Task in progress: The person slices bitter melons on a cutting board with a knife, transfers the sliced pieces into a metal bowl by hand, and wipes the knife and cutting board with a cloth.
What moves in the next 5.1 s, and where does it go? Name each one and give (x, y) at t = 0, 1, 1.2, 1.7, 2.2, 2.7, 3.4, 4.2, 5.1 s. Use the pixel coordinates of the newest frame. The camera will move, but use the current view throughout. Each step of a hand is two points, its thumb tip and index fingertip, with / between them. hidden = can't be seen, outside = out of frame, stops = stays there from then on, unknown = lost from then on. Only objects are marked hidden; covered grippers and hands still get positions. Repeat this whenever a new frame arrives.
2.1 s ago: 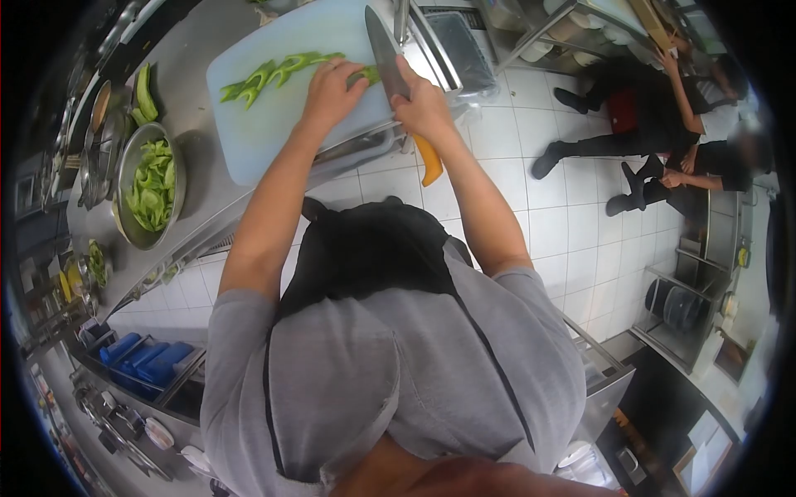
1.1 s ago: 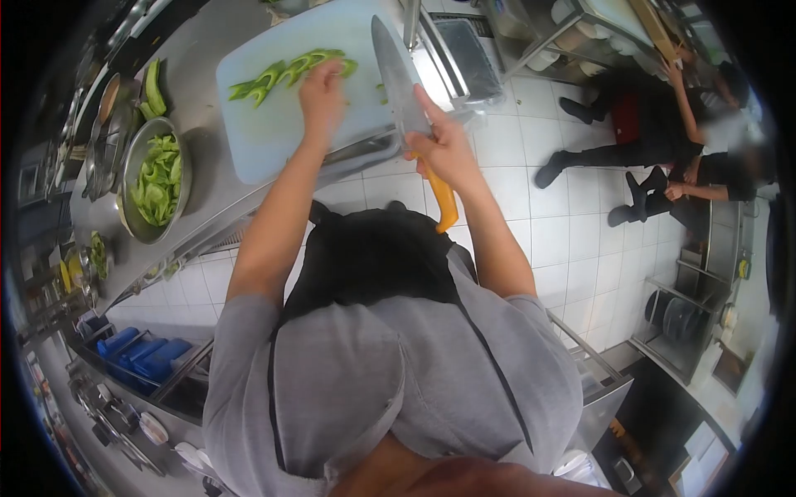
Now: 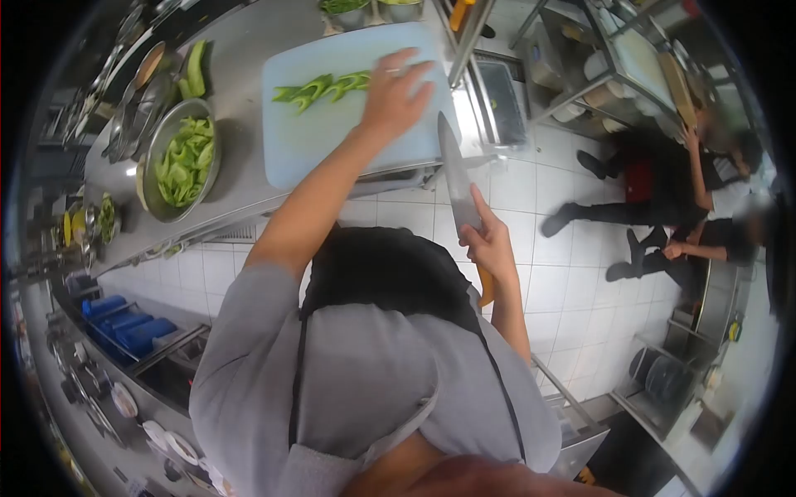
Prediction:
knife with orange handle: (466, 209) (409, 125) (403, 138) (372, 129) (241, 143) (311, 113) (370, 118) (334, 113) (332, 110)
bunch of bitter melon slices: (326, 87) (351, 78) (352, 78) (330, 73) (176, 115) (166, 156) hidden hidden hidden
single bitter melon slice: hidden hidden hidden hidden hidden (279, 108) (239, 118) (157, 171) hidden
left hand: (430, 89)/(431, 64) (365, 82)/(352, 69) (365, 82)/(350, 69) (353, 79)/(331, 64) (188, 110)/(170, 107) (163, 157)/(151, 148) (250, 121)/(249, 107) (171, 175)/(167, 163) (166, 141)/(165, 121)
right hand: (465, 231)/(471, 186) (407, 141)/(411, 101) (404, 151)/(409, 112) (366, 139)/(370, 97) (230, 143)/(213, 109) (305, 126)/(314, 86) (358, 126)/(381, 91) (323, 124)/(346, 89) (321, 122)/(348, 90)

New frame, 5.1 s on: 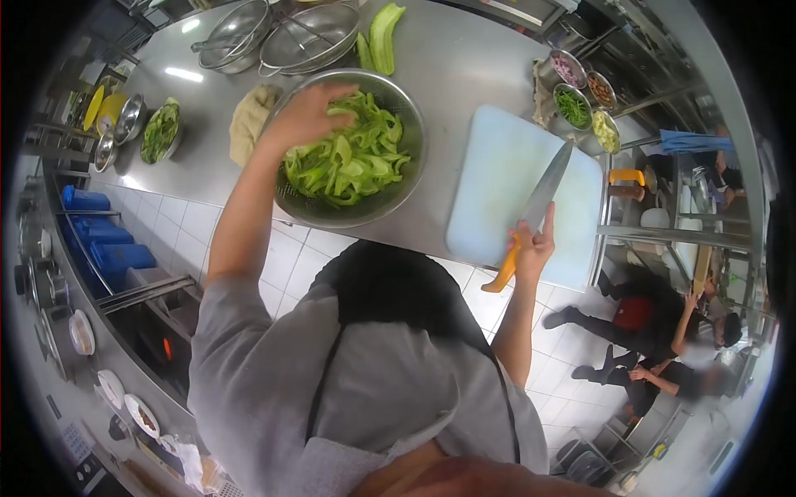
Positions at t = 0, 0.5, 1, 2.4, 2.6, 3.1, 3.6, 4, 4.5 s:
knife with orange handle: (532, 216) (533, 216) hidden (551, 243) (548, 240) (543, 237) (518, 272) (537, 271) (553, 242)
bitter melon half: (383, 37) (383, 29) hidden (561, 225) (564, 227) (564, 229) (562, 229) (570, 232) (571, 228)
left hand: (350, 114)/(357, 85) (399, 55)/(397, 53) unknown

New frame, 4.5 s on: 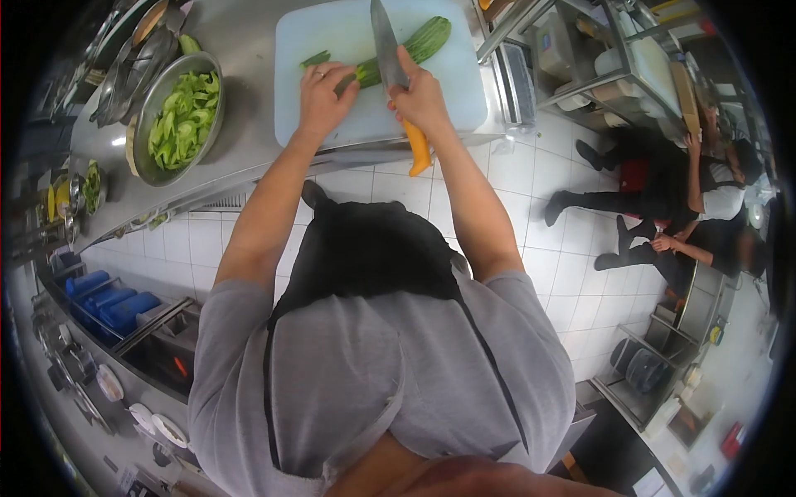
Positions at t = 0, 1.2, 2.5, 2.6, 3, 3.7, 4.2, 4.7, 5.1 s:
knife with orange handle: (397, 82) (413, 92) (399, 115) (398, 115) (399, 151) (425, 81) (418, 85) (415, 101) (398, 145)
bitter melon half: (404, 55) (405, 55) (408, 60) (408, 60) (415, 57) (411, 61) (414, 60) (422, 62) (428, 61)
bunch of bitter melon slices: (316, 58) (316, 58) (316, 58) (316, 58) (336, 56) (313, 54) stops
left hand: (353, 83)/(353, 69) (366, 81)/(366, 61) (364, 81)/(365, 67) (364, 81)/(364, 67) (345, 66)/(346, 54) (379, 75)/(380, 54) (378, 76)/(380, 61) (379, 76)/(380, 63) (378, 72)/(380, 56)
right hand: (396, 90)/(401, 55) (414, 107)/(420, 68) (399, 123)/(403, 84) (402, 128)/(404, 89) (401, 159)/(397, 119) (424, 90)/(433, 55) (416, 92)/(425, 58) (414, 109)/(424, 73) (395, 148)/(401, 109)

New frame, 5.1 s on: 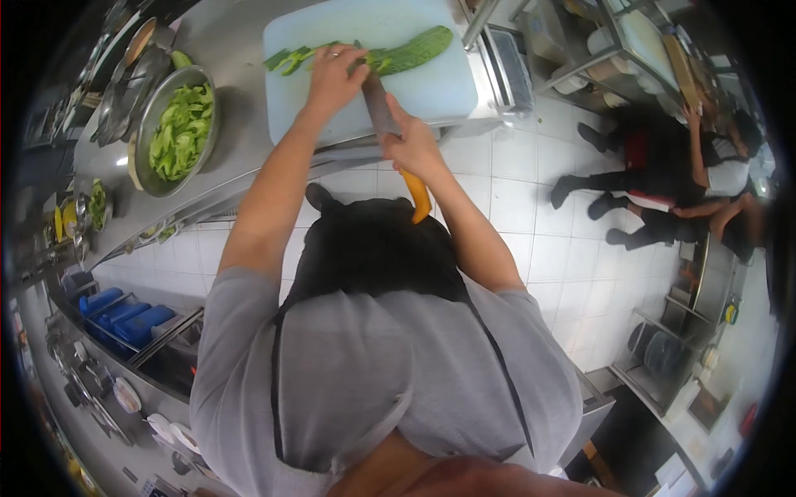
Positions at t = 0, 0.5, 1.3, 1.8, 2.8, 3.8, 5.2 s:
knife with orange handle: (391, 137) (409, 136) (416, 87) (405, 94) (401, 152) (422, 97) (442, 81)
bitter melon half: (413, 52) (413, 52) (397, 68) (403, 65) (410, 63) (408, 64) (416, 67)
bunch of bitter melon slices: (298, 58) (298, 47) (313, 39) stops
left hand: (365, 68)/(365, 52) (322, 58)/(318, 39) (368, 86)/(369, 64) (369, 82)/(369, 66) (356, 73)/(354, 58) (384, 80)/(383, 65) (399, 79)/(398, 57)
right hand: (387, 140)/(391, 102) (411, 150)/(411, 107) (417, 97)/(423, 58) (406, 102)/(412, 65) (400, 157)/(399, 115) (422, 106)/(428, 71) (443, 88)/(451, 53)

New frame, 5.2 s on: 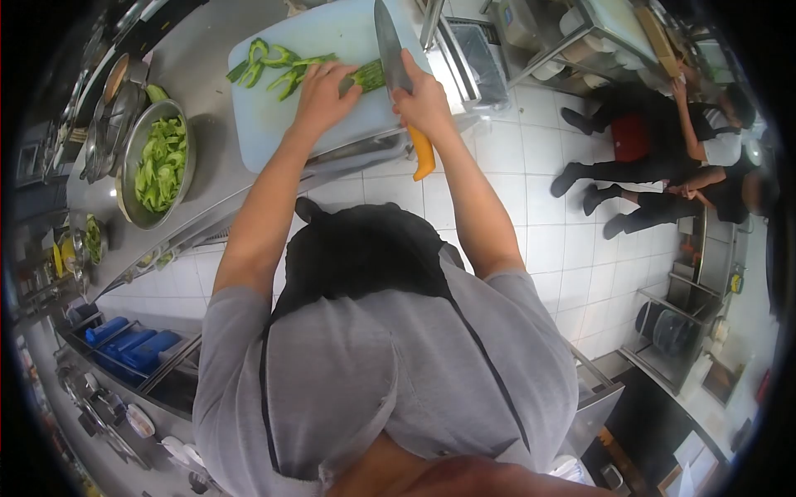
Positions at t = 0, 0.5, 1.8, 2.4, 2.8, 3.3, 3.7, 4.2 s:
knife with orange handle: (399, 84) (389, 100) (407, 175) (422, 160) (432, 149) (361, 124) (354, 121) (348, 136)
bitter melon half: (373, 75) (375, 73) (379, 72) (379, 72) (380, 72) (322, 106) stops
bunch of bitter melon slices: (276, 65) (276, 65) (284, 51) (292, 37) (300, 42) stops
left hand: (358, 88)/(355, 66) (356, 89)/(353, 74) (319, 54)/(268, 33) (332, 43)/(281, 21) (379, 85)/(370, 61) (311, 126)/(304, 100) stops
right hand: (401, 92)/(405, 55) (388, 108)/(395, 73) (412, 195)/(408, 148) (422, 177)/(429, 132) (426, 156)/(437, 113) (365, 132)/(365, 90) (356, 129)/(357, 89) (350, 146)/(352, 107)

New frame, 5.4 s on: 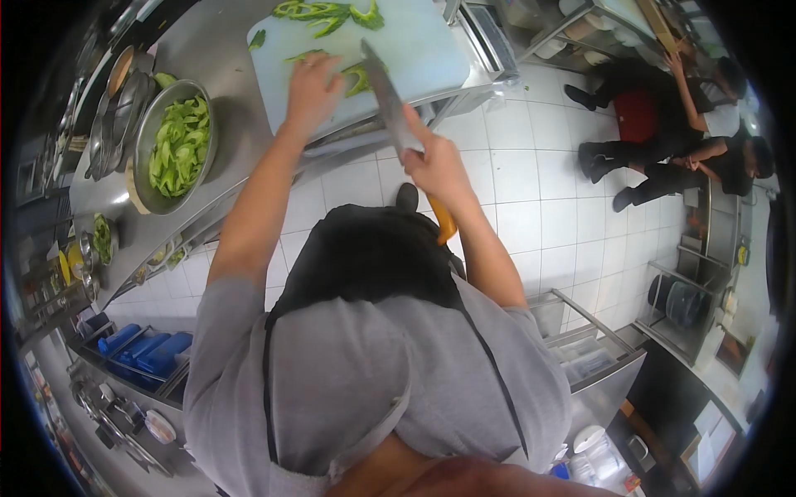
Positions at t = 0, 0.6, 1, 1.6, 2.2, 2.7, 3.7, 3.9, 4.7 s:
knife with orange handle: (405, 139) (403, 95) (399, 108) (393, 126) (398, 166) (418, 118) (412, 152) (421, 155) (432, 92)
bitter melon half: (359, 77) (369, 72) (369, 72) (368, 74) (373, 73) (379, 73) (378, 70) (376, 74) (328, 67)
left hand: (334, 75)/(332, 55) (362, 83)/(359, 63) (363, 82)/(360, 64) (363, 82)/(361, 65) (339, 65)/(338, 48) (377, 83)/(380, 62) (376, 80)/(379, 61) (374, 83)/(378, 61) (310, 63)/(328, 47)
right hand: (408, 153)/(408, 109) (405, 104)/(407, 67) (401, 115)/(404, 76) (394, 137)/(398, 100) (400, 174)/(401, 130) (422, 127)/(426, 87) (414, 164)/(415, 124) (422, 166)/(423, 124) (439, 109)/(436, 71)

